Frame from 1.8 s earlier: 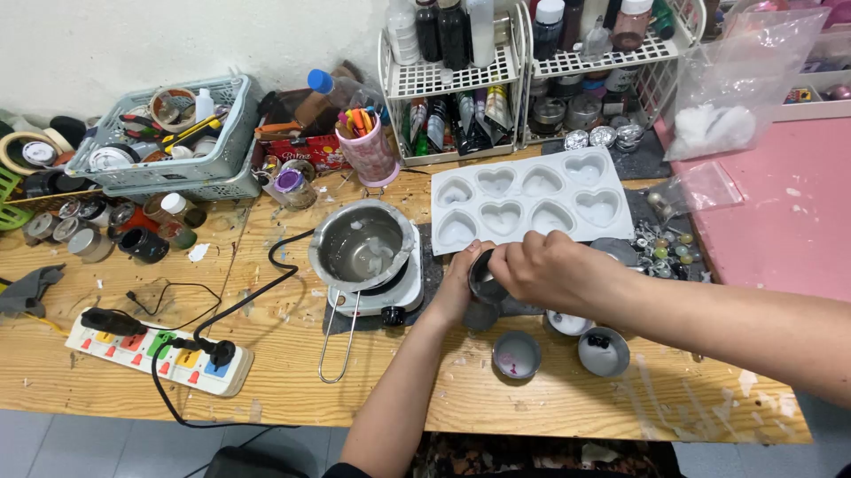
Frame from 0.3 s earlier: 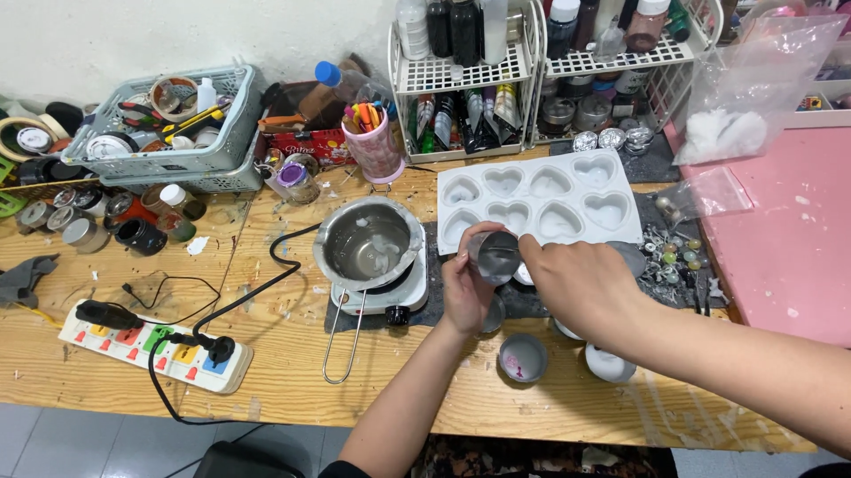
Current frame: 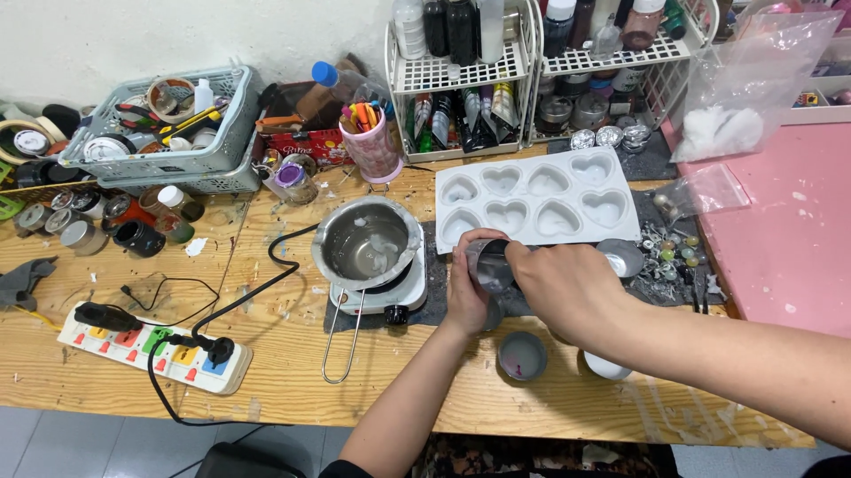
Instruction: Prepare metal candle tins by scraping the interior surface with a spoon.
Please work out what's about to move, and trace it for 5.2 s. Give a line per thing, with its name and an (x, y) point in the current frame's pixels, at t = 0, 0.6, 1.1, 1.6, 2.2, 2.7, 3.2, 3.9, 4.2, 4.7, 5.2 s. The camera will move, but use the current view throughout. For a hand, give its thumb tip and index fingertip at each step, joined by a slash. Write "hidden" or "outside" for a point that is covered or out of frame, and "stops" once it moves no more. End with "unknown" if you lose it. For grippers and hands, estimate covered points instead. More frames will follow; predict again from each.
small metal candle tin: (489, 266) (498, 273) (507, 289) (500, 279) (471, 269) (485, 263) (498, 259) (510, 280) (509, 272) (506, 285) (513, 281)
metal spoon: (496, 258) hidden hidden hidden hidden (493, 254) (498, 254) (500, 267) (501, 272) (502, 282) (511, 275)
left hand: (453, 250)/(495, 236) (476, 242)/(511, 255) (495, 255)/(517, 265) (478, 239)/(503, 251) (445, 275)/(471, 243) (458, 250)/(487, 242) (469, 237)/(499, 247) (498, 252)/(490, 291) (484, 244)/(509, 250) (509, 263)/(489, 295) (494, 247)/(523, 266)
right hand: (543, 279)/(537, 266) (536, 287)/(535, 279) (537, 294)/(536, 286) (544, 297)/(530, 272) (511, 259)/(509, 248) (521, 257)/(519, 247) (536, 263)/(529, 253) (539, 277)/(535, 267) (540, 276)/(530, 269) (547, 288)/(541, 279) (543, 282)/(531, 269)

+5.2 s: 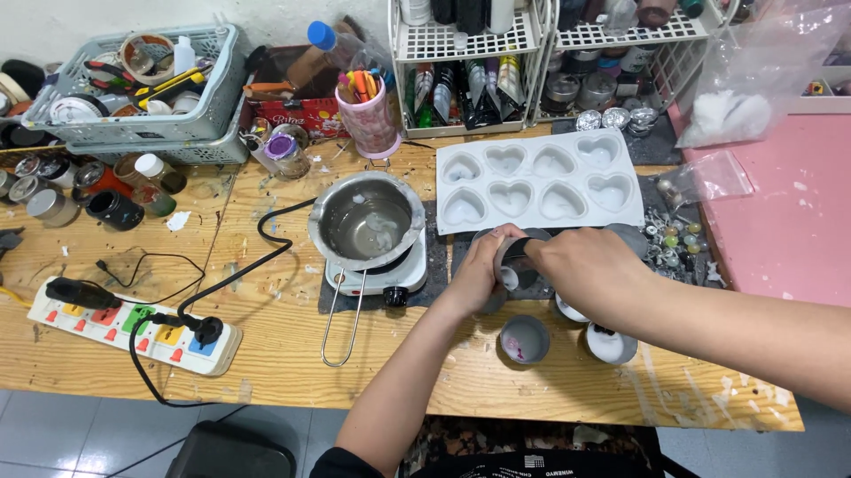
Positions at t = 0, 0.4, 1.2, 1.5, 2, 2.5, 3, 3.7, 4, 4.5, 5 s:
small metal candle tin: (516, 264) (527, 268) (513, 263) (502, 246) (521, 253) (556, 312) (564, 345) (571, 340) (562, 312) (502, 259) (501, 253)
metal spoon: (516, 258) (519, 261) (524, 267) (554, 267) (411, 191) (467, 226) (440, 252) (460, 196) (396, 196) (540, 182) (534, 249)
left hand: (498, 229)/(526, 249) (506, 235)/(526, 248) (491, 232)/(512, 254) (473, 217)/(504, 229) (485, 224)/(511, 244) (555, 287)/(573, 299) (573, 321)/(588, 337) (574, 317)/(587, 327) (558, 279)/(582, 295) (471, 224)/(514, 236) (469, 227)/(501, 231)
right hand: (549, 266)/(537, 253) (563, 274)/(551, 267) (532, 277)/(552, 284) (522, 258)/(546, 284) (401, 200)/(436, 195) (474, 245)/(466, 227) (456, 246)/(457, 242) (440, 232)/(427, 224) (392, 219)/(387, 212) (528, 209)/(513, 207) (558, 259)/(559, 246)

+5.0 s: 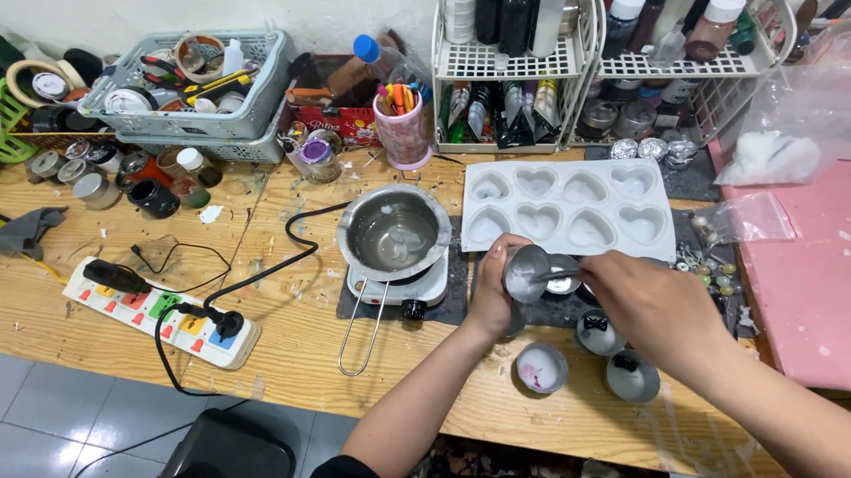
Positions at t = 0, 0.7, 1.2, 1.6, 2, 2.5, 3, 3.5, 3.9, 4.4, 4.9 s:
small metal candle tin: (528, 274) (538, 293) (535, 287) (526, 282) (527, 282) (532, 285) (522, 281) (532, 271) (527, 262) (534, 271) (535, 276)
metal spoon: (564, 274) (559, 277) (557, 279) (541, 266) (534, 271) (550, 263) (553, 269) (582, 242) (573, 252) (578, 249) (591, 263)
left hand: (498, 245)/(530, 251) (524, 259)/(545, 272) (517, 255)/(544, 274) (504, 250)/(536, 264) (507, 256)/(531, 263) (517, 260)/(540, 268) (496, 250)/(534, 260) (507, 249)/(534, 255) (497, 238)/(531, 243) (509, 248)/(537, 256) (506, 249)/(540, 256)
right hand: (588, 286)/(590, 273) (584, 288)/(572, 271) (568, 278)/(572, 279) (590, 287)/(583, 278) (583, 293)/(572, 267) (561, 276)/(572, 278) (575, 278)/(578, 272) (578, 252)/(586, 266) (551, 276)/(591, 267) (549, 275)/(595, 259) (554, 289)/(578, 273)

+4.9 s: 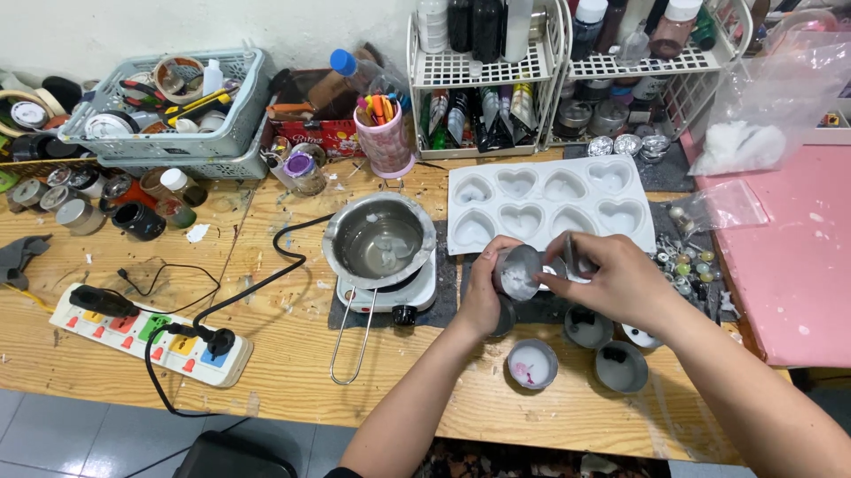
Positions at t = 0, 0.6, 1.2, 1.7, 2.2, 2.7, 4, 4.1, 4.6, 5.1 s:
small metal candle tin: (519, 272) (510, 269) (501, 268) stops
metal spoon: (570, 256) (544, 266) (461, 200) (525, 276) (505, 290) (525, 277) (601, 244) (608, 238) (718, 172) (588, 238)
left hand: (489, 248)/(523, 253) (484, 249)/(517, 253) (463, 248)/(499, 238) (474, 265)/(506, 250) (477, 260)/(511, 254) (486, 255)/(514, 261) (465, 243)/(507, 254) (466, 245)/(505, 254) (469, 245)/(506, 255) (472, 250)/(507, 253)
right hand: (537, 284)/(559, 267) (531, 292)/(534, 275) (442, 224)/(461, 215) (538, 292)/(521, 264) (529, 296)/(522, 271) (534, 291)/(523, 279) (560, 278)/(555, 271) (564, 275)/(560, 265) (690, 199)/(699, 186) (619, 241)/(611, 231)

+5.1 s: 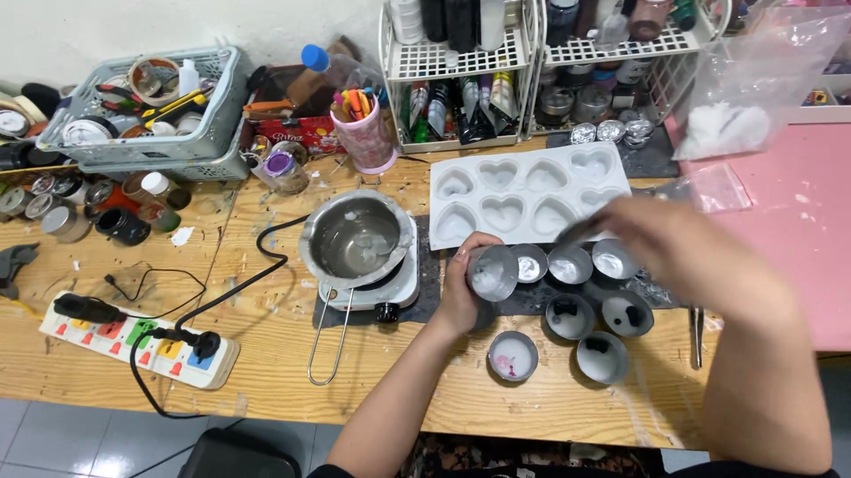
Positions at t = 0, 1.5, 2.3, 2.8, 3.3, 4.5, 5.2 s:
small metal candle tin: (492, 272) (489, 271) (491, 276) (494, 274) (495, 277) (516, 277) (502, 264)
metal spoon: (580, 232) (499, 251) (498, 264) (518, 271) (518, 278) (570, 315) (546, 292)
left hand: (462, 248)/(498, 250) (462, 248)/(495, 248) (475, 249)/(495, 258) (494, 262)/(501, 254) (488, 264)/(500, 257) (503, 261)/(517, 255) (479, 247)/(507, 245)
right hand: (611, 235)/(603, 224) (551, 275)/(537, 245) (539, 287)/(527, 270) (513, 282)/(529, 301) (510, 287)/(527, 304) (526, 290)/(537, 323) (514, 273)/(525, 302)

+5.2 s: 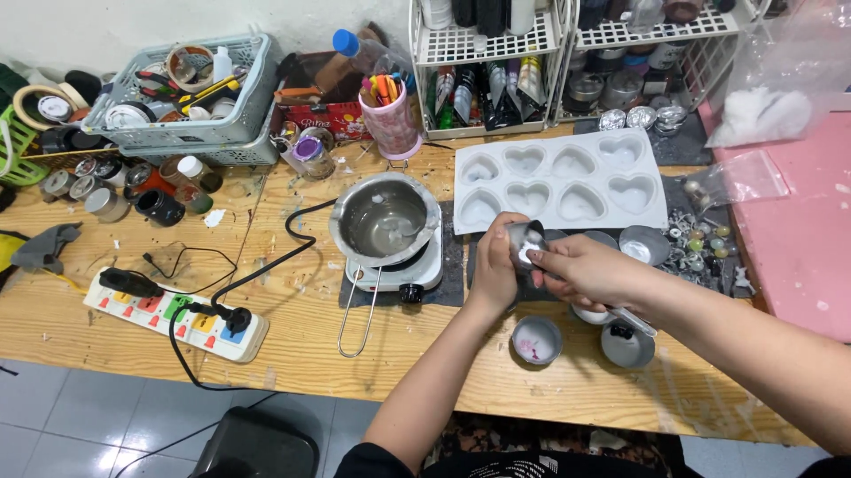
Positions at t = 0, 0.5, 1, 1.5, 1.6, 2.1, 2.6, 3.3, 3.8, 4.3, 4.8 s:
small metal candle tin: (521, 244) (504, 239) (521, 243) (523, 244) (523, 242) (517, 243) (521, 244) (506, 259) (524, 255) (523, 273) (526, 275)
metal spoon: (565, 272) (544, 247) (418, 180) (405, 178) (410, 174) (503, 177) (451, 165) (498, 160) (532, 248) hidden hidden
left hand: (499, 226)/(527, 226) (472, 219)/(507, 226) (489, 217)/(510, 244) (493, 218)/(514, 243) (494, 220)/(512, 243) (486, 222)/(517, 232) (491, 224)/(522, 236) (467, 228)/(517, 232) (495, 229)/(530, 241) (513, 238)/(523, 250) (516, 244)/(527, 263)
right hand: (533, 253)/(543, 282) (527, 242)/(547, 273) (415, 181)/(453, 195) (400, 211)/(443, 180) (401, 206)/(439, 172) (491, 195)/(496, 189) (424, 191)/(500, 188) (479, 181)/(494, 166) (592, 256)/(554, 223) (565, 270)/(560, 255) (565, 282)/(553, 272)

